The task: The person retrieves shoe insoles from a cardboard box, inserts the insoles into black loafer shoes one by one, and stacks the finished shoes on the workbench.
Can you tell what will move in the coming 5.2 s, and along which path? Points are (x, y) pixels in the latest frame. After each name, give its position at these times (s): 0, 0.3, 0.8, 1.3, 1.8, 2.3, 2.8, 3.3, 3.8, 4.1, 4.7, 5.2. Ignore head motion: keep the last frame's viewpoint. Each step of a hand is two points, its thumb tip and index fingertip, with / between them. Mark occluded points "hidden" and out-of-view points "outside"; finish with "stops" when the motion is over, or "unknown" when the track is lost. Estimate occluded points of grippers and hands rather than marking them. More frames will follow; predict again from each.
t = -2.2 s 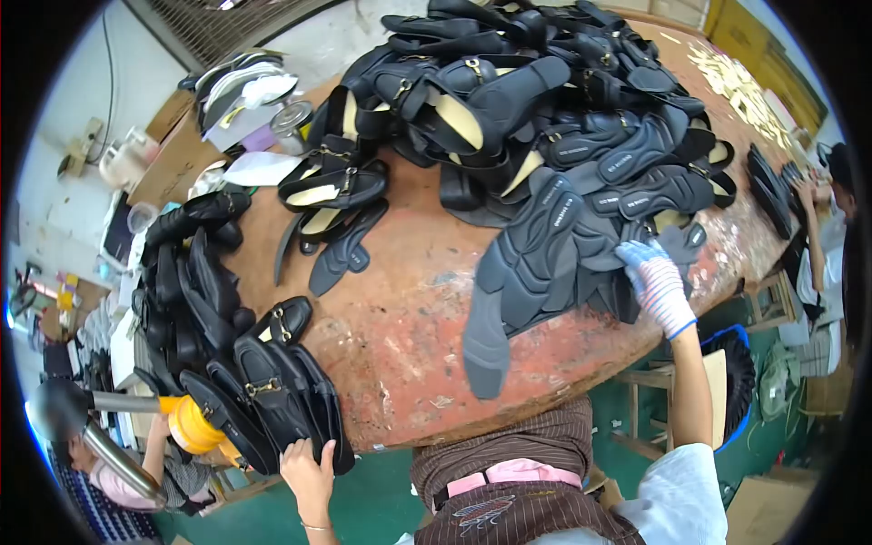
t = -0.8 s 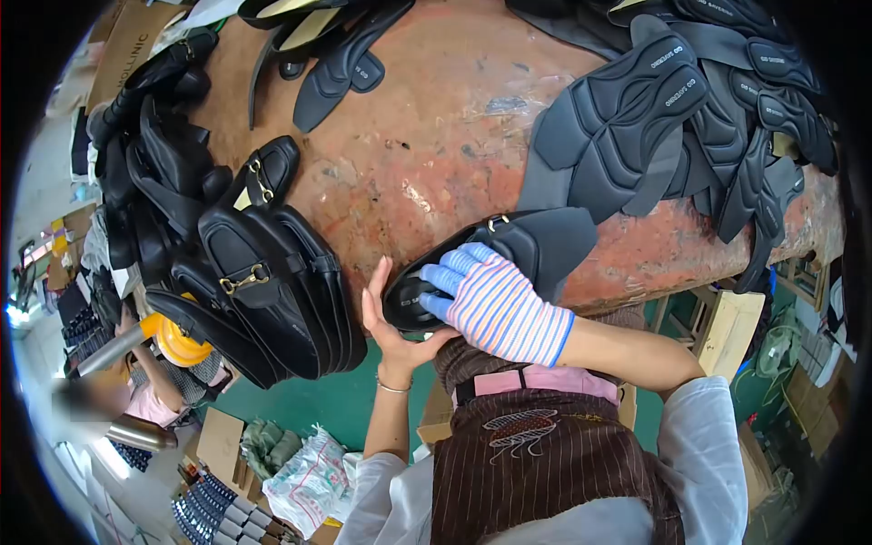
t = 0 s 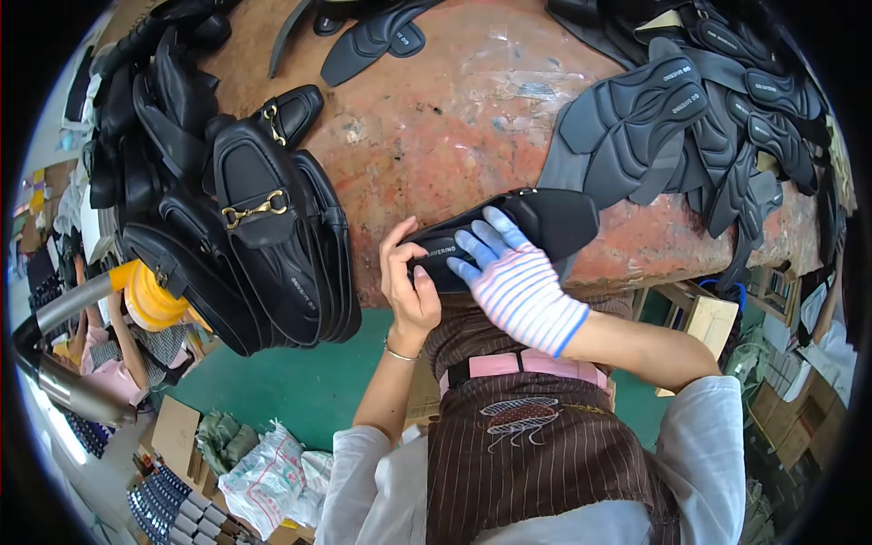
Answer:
black loafer with gold buckle: (497, 234) (506, 199) (514, 186) (514, 182) (514, 178) (489, 192) (379, 169) stops
black loafer with gold buckle: outside outside outside outside outside outside outside outside (456, 47) stops
dark padded insole: (501, 238) (511, 210) hidden hidden hidden (492, 257) (399, 208) stops
dark padded insole: hidden hidden hidden hidden hidden hidden (676, 99) (757, 142) (738, 118) (742, 138) (815, 255) (701, 178)
dark padded insole: hidden hidden hidden hidden hidden hidden hidden (756, 76) (756, 76) (756, 76) (751, 35) (744, 63)
left hand: (424, 267)/(421, 246) (525, 287)/(475, 248) (536, 271)/(460, 240) (529, 263)/(464, 232) (545, 270)/(461, 236) (509, 273)/(463, 252) (547, 150)/(537, 105) unknown
right hand: (471, 278)/(454, 258) (519, 157)/(525, 114) (500, 216)/(504, 181) (497, 260)/(488, 203) (486, 210)/(489, 180) (494, 235)/(486, 217) (646, 111)/(689, 112) (754, 149)/(764, 141) (758, 124)/(757, 105) (748, 148)/(747, 127) (827, 258)/(820, 216) (730, 230)/(678, 196)

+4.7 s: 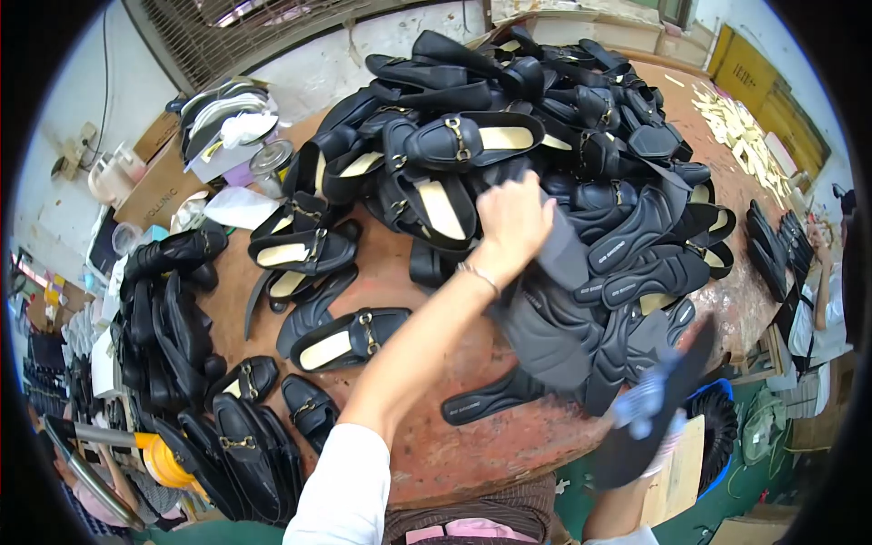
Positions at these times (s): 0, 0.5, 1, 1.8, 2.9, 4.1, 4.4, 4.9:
black loafer with gold buckle: (470, 140) (480, 142) (435, 448) (426, 448) (416, 435) (417, 411) (420, 405) (345, 401)
dark padded insole: (654, 405) (518, 398) (550, 439) (447, 450) (430, 467) (431, 461) (432, 459) (371, 456)
dark padded insole: (548, 232) (555, 261) hidden hidden hidden hidden hidden hidden
left hand: (553, 209)/(532, 190) (578, 175)/(547, 152) (397, 499)/(382, 494) (418, 495)/(339, 458) (394, 435)/(381, 402) (453, 473)/(383, 451) (454, 469)/(388, 446) (378, 476)/(361, 477)
right hand: (674, 396)/(657, 361) (547, 431)/(507, 416) (567, 463)/(550, 425) (401, 482)/(392, 471) (438, 501)/(420, 481) (399, 414)/(403, 397) (396, 405)/(401, 395) (502, 238)/(523, 234)

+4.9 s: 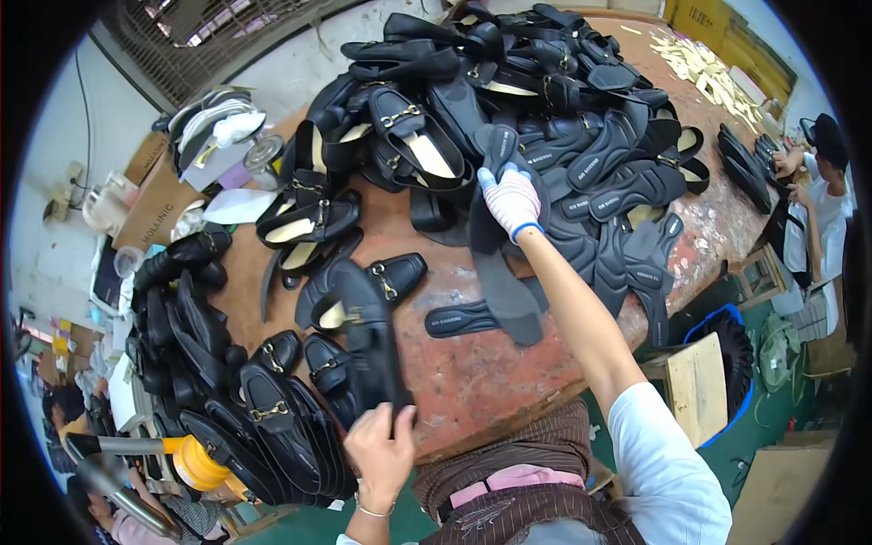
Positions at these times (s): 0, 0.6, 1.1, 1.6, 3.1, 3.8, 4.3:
black loafer with gold buckle: (371, 341) (322, 383) (328, 388) stops
black loafer with gold buckle: (413, 134) (413, 134) (413, 134) (412, 131) (466, 377) (466, 373) (464, 355)
dark padded insole: (403, 404) (330, 406) (340, 413) stops
dark padded insole: (493, 184) (552, 172) (589, 236) (627, 221) (481, 387) (470, 379) (480, 412)
left hand: (415, 407)/(398, 413) (394, 428)/(352, 407) (537, 283)/(534, 266) (486, 172)/(471, 155) (452, 431)/(391, 393) (469, 415)/(437, 385) (468, 387)/(443, 349)
right hand: (489, 170)/(507, 166) (559, 156)/(552, 147) (634, 164)/(619, 148) (653, 189)/(601, 173) (435, 426)/(422, 419) (479, 360)/(474, 334) (471, 372)/(457, 348)

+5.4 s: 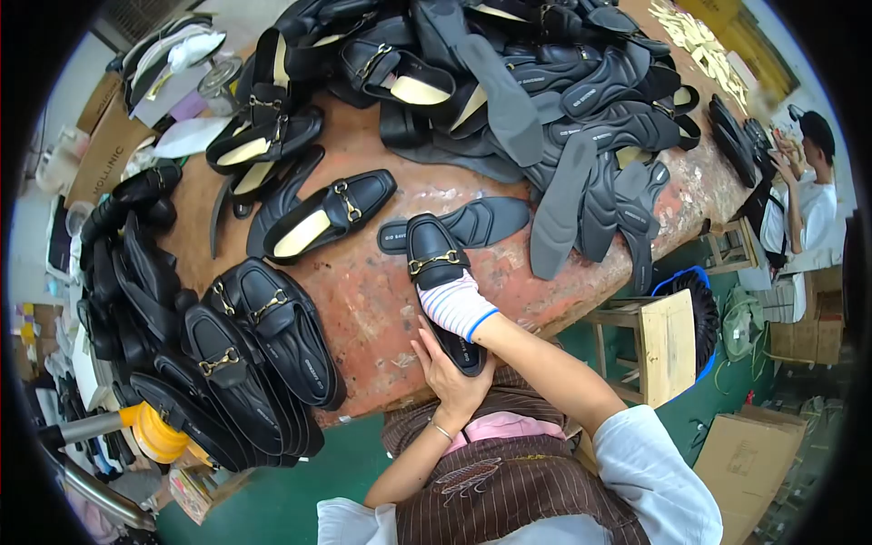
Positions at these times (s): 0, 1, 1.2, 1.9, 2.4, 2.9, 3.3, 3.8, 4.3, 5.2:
black loafer with gold buckle: (443, 283) (271, 326) (283, 315) stops
black loafer with gold buckle: hidden (444, 25) (444, 25) (444, 25) (444, 25) (444, 25) (444, 25) (444, 25) (443, 5) (454, 318)
dark padded insole: (461, 346) (289, 356) (299, 349) stops
dark padded insole: hidden (642, 25) (649, 92) (503, 261) (532, 255) (517, 240) (547, 264) (545, 254) (553, 258) (508, 314)
black loafer with gold buckle: (266, 82) (266, 82) (266, 82) (271, 50) (292, 77) (259, 51) (259, 51) hidden hidden hidden
black loafer with gold buckle: hidden hidden outside outside outside outside (348, 45) (357, 39) (286, 106) hidden
left hand: (495, 351)/(419, 327) (344, 376)/(320, 387) (322, 362)/(298, 366) (296, 27)/(288, 38) (276, 120)/(273, 124) outside (355, 73)/(318, 54) (357, 28)/(345, 13) (444, 7)/outside (424, 384)/(409, 352)
right hand: (418, 282)/(419, 278) (641, 45)/(649, 12) (689, 66)/(635, 44) (523, 218)/(482, 235) (553, 221)/(515, 235) (538, 208)/(497, 225) (572, 230)/(531, 241) (566, 223)/(527, 235) (574, 229)/(531, 242) (482, 351)/(467, 339)

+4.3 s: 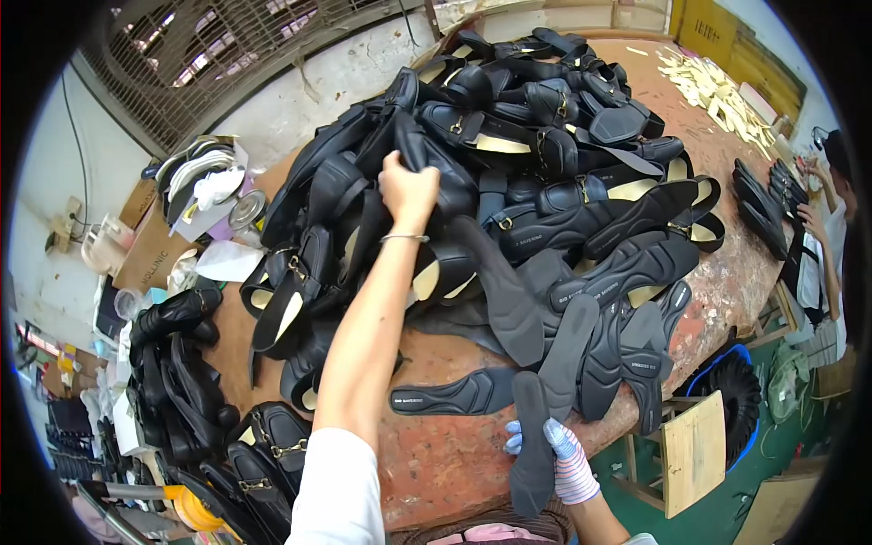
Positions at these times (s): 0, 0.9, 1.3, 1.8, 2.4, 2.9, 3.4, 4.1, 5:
black loafer with gold buckle: (429, 161) (453, 471) (441, 476) (449, 478) (434, 466) (440, 443) (448, 441) (456, 436) (289, 448)
dark padded insole: (531, 443) (492, 481) (452, 485) (453, 485) (428, 480) (443, 498) (448, 498) (455, 497) (301, 485)
dark padded insole: (501, 289) (501, 289) (501, 289) (501, 289) (501, 289) (501, 289) (501, 289) (501, 289) (495, 314)
left hand: (429, 165)/(391, 152) (422, 522)/(406, 502) (428, 520)/(361, 490) (405, 513)/(382, 483) (432, 508)/(404, 482) (430, 475)/(407, 445) (481, 500)/(411, 482) (481, 500)/(411, 482) (338, 503)/(321, 509)
right hand: (552, 420)/(517, 422) (465, 509)/(454, 498) (420, 510)/(412, 502) (402, 516)/(388, 506) (433, 471)/(422, 438) (450, 469)/(436, 447) (436, 483)/(433, 455) (423, 439)/(426, 422) (501, 308)/(517, 282)

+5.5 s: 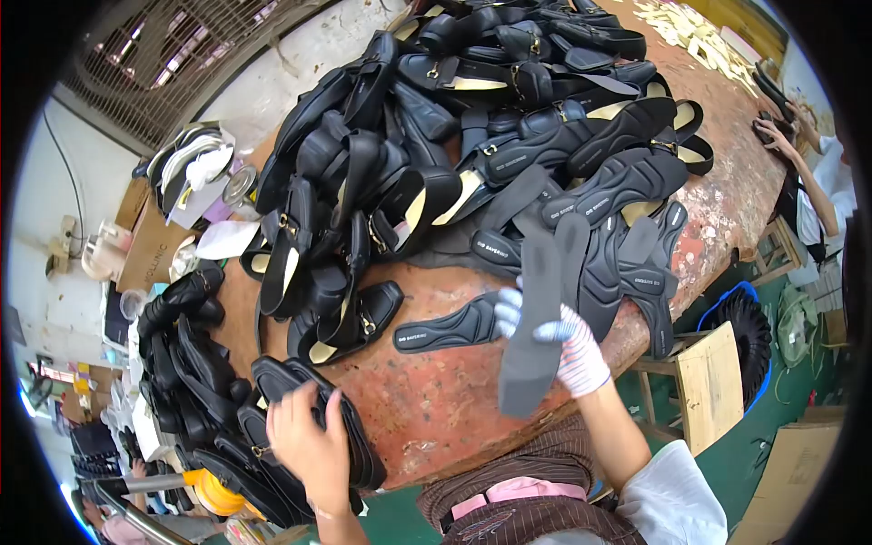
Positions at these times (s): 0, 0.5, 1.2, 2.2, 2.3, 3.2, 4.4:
black loafer with gold buckle: (425, 112) (425, 112) (423, 103) (438, 396) (439, 399) (435, 392) (440, 382)
dark padded insole: (533, 320) (521, 349) (514, 348) (540, 364) (492, 394) (448, 394) (462, 431)
black loafer with gold buckle: (413, 211) (394, 175) (365, 184) hidden hidden hidden hidden
left hand: (345, 401)/(327, 397) (412, 199)/(401, 189) (430, 109)/(404, 110) (418, 454)/(407, 440) (425, 446)/(393, 426) (429, 444)/(377, 418) (441, 423)/(409, 389)
right hand: (542, 323)/(519, 282) (539, 319)/(497, 331) (526, 328)/(490, 336) (573, 355)/(535, 335) (509, 412)/(496, 376) (422, 447)/(410, 444) (446, 394)/(439, 372)

